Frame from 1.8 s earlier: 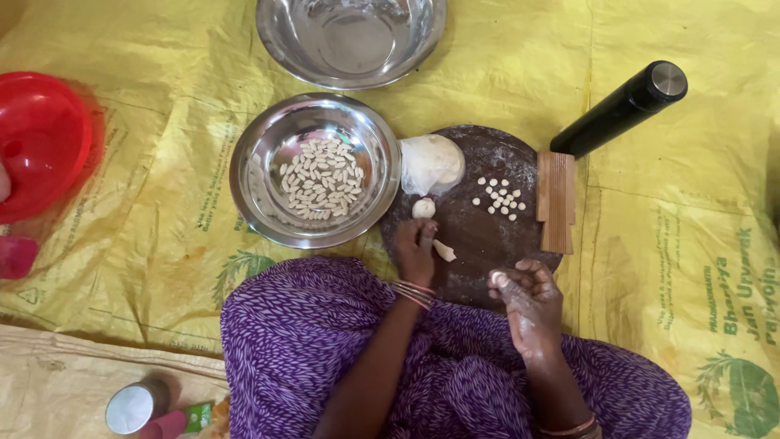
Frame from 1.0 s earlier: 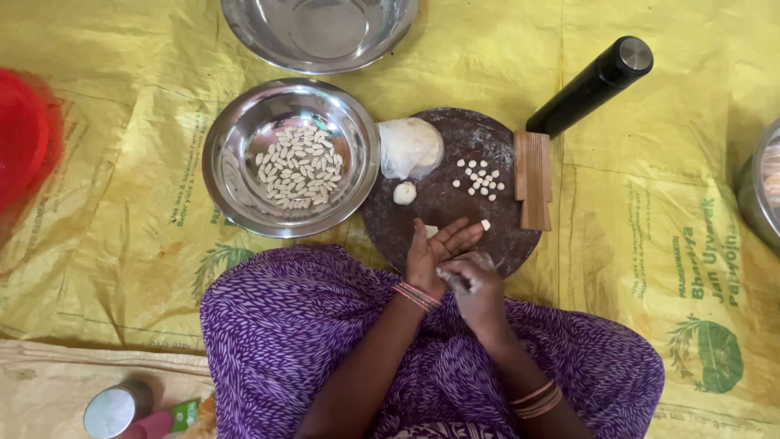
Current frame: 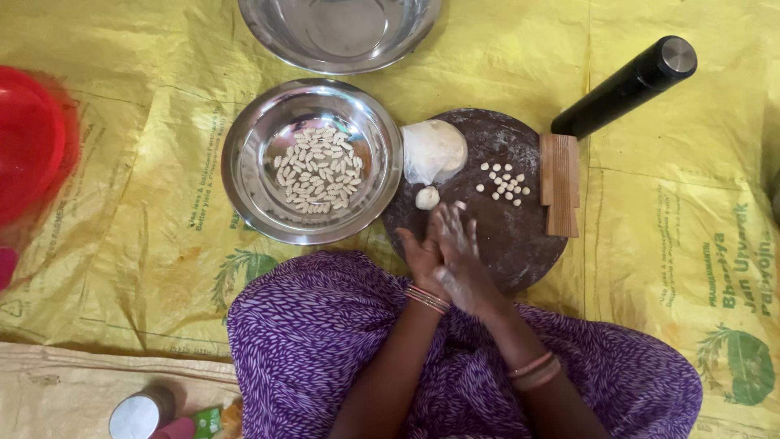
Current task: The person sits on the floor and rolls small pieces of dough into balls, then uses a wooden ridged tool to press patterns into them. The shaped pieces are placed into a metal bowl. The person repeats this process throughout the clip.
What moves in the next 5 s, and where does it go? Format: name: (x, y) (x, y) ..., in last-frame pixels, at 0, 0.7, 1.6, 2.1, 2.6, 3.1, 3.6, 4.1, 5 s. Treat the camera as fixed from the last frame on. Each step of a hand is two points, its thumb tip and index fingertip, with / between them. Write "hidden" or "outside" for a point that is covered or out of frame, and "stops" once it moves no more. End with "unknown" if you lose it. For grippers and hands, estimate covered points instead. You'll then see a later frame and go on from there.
short dough strip: (458, 239) (458, 239) (449, 236) (467, 239) (474, 237) (453, 223) stops
small dough ball: hidden hidden hidden hidden hidden (499, 257) (485, 269) (471, 281) hidden
left hand: (396, 229)/(440, 204) (396, 221)/(430, 198) (433, 223)/(436, 219) (478, 244)/(479, 241) (485, 243)/(487, 244) (466, 243)/(468, 234) (424, 232)/(477, 218) (441, 233)/(501, 224) (428, 246)/(485, 237)
right hand: (433, 260)/(441, 209) (491, 192)/(501, 187) (460, 246)/(459, 233) (486, 248)/(490, 235) (494, 259)/(500, 247) (508, 263)/(506, 255) (469, 284)/(478, 274) (496, 260)/(504, 243) (465, 266)/(468, 221)

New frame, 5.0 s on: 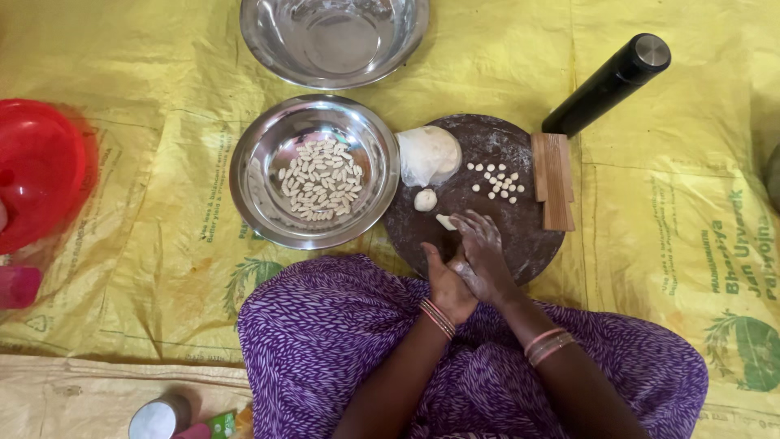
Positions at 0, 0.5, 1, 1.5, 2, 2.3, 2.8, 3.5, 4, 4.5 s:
short dough strip: (446, 222) (446, 222) (446, 222) (446, 222) (446, 222) (446, 222) (453, 226) (489, 253) (466, 239) (413, 247)
small dough ball: hidden hidden hidden (465, 284) (463, 219) (462, 180) stops
left hand: (420, 246)/(476, 236) (423, 251)/(473, 231) (438, 245)/(483, 234) (376, 243)/(405, 219) (372, 237)/(402, 215) (372, 238)/(400, 216) (410, 226)/(422, 223) (491, 263)/(508, 253) (472, 244)/(480, 250) (431, 233)/(489, 228)
right hand: (453, 262)/(456, 220) (447, 250)/(453, 202) (425, 257)/(428, 202) (483, 259)/(462, 262) (480, 223)/(479, 218) (490, 182)/(489, 177) (458, 231)/(463, 227) (501, 259)/(489, 259) (478, 263)/(480, 262) (463, 273)/(482, 272)

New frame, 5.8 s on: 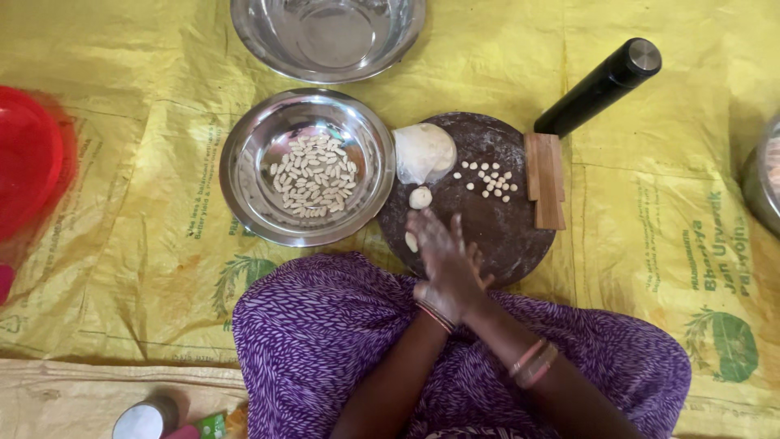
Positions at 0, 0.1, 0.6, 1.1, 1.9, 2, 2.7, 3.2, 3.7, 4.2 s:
wooden ridged board: (545, 180) (545, 180) (545, 180) (545, 180) (545, 180) (545, 180) (545, 180) (545, 180) (555, 184) (495, 277)
left hand: (404, 284)/(426, 225) (418, 244)/(461, 227) (423, 240)/(468, 230) (370, 231)/(397, 208) (381, 223)/(411, 202) (383, 222)/(412, 203) (368, 230)/(392, 217) (357, 208)/(361, 195) (410, 214)/(412, 211) (512, 290)/(511, 287)
right hand: (418, 286)/(415, 218) (429, 254)/(427, 199) (449, 254)/(449, 222) (485, 256)/(473, 244) (488, 194)/(510, 174) (481, 205)/(517, 176) (465, 191)/(500, 160) (500, 193)/(515, 175) (542, 222)/(576, 201) (509, 297)/(519, 285)

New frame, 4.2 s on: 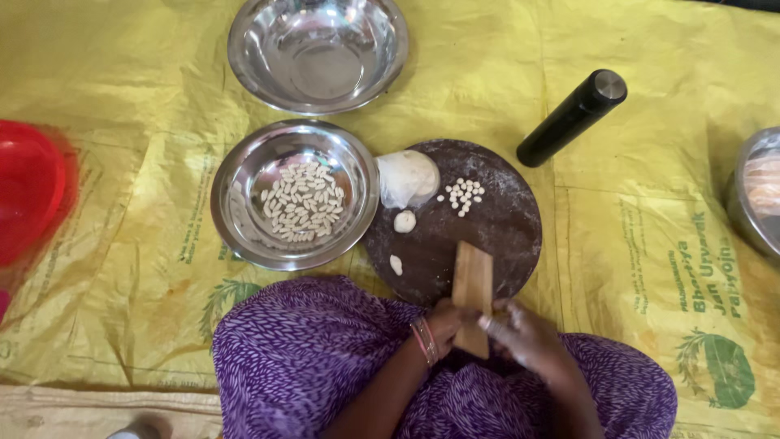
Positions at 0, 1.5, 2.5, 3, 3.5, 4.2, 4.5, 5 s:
wooden ridged board: (472, 299) (434, 309) stops
small dough piece: hidden (467, 275) (444, 291) (444, 292) (444, 287) (446, 280) stops
left hand: (486, 312)/(487, 309) (439, 318)/(451, 321) (425, 303)/(449, 314) (413, 300)/(449, 315) (414, 304)/(446, 312) (414, 308)/(448, 322) (408, 306)/(448, 318) (405, 306)/(446, 317)
right hand: (481, 319)/(495, 307) (475, 275)/(468, 270) (441, 293)/(448, 278) (440, 294)/(449, 263) (441, 291)/(449, 263) (446, 277)/(452, 267) (446, 271)/(451, 266) (443, 266)/(457, 268)

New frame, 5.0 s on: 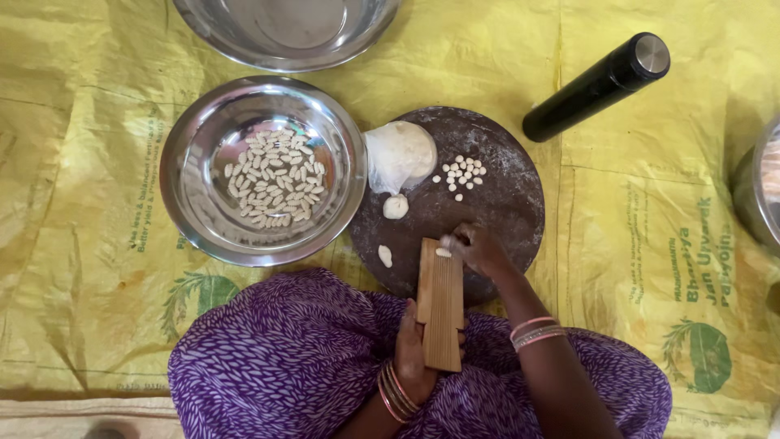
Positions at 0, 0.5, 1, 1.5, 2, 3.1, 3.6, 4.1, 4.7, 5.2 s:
small dough piece: (442, 252) (442, 245) (475, 222) (506, 200) stops
small dough piece: (458, 198) (458, 198) (458, 198) (454, 232) (449, 267) (447, 262) (447, 246) (443, 252) (517, 210) hidden
left hand: (407, 299)/(451, 309) (403, 299)/(451, 309) (405, 293)/(452, 306) (411, 292)/(453, 301) (413, 291)/(452, 299) (418, 290)/(455, 309) (414, 292)/(452, 306) (412, 293)/(451, 305) (428, 292)/(457, 306) (430, 290)/(460, 307)
right hand: (443, 244)/(456, 243) (441, 247)/(449, 239) (493, 195)/(500, 195) (458, 221)/(464, 215) (451, 266)/(451, 259) (445, 262)/(454, 238) (446, 242)/(452, 238) (443, 248)/(446, 234) (520, 212)/(521, 207) (504, 201)/(502, 192)

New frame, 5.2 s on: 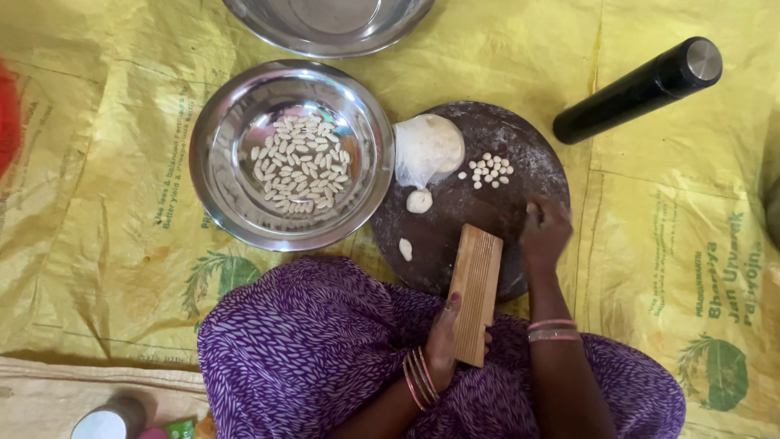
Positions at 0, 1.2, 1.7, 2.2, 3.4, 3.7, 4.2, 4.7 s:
wooden ridged board: (474, 295) (471, 300) (473, 297) (464, 290) (468, 295) (479, 298) (491, 297) (475, 291)
small dough piece: hidden (480, 265) (476, 266) (469, 257) (478, 247) (497, 246) hidden hidden
left hand: (453, 291)/(480, 310) (448, 294)/(482, 307) (448, 286)/(481, 299) (436, 286)/(469, 300) (438, 287)/(474, 304) (453, 292)/(478, 310) (461, 293)/(485, 311) (442, 286)/(475, 304)
right hand: (533, 206)/(532, 197) (482, 267)/(484, 261) (476, 267)/(482, 258) (467, 261)/(483, 226) (481, 254)/(490, 238) (497, 249)/(501, 241) (559, 218)/(564, 217) (543, 204)/(544, 198)

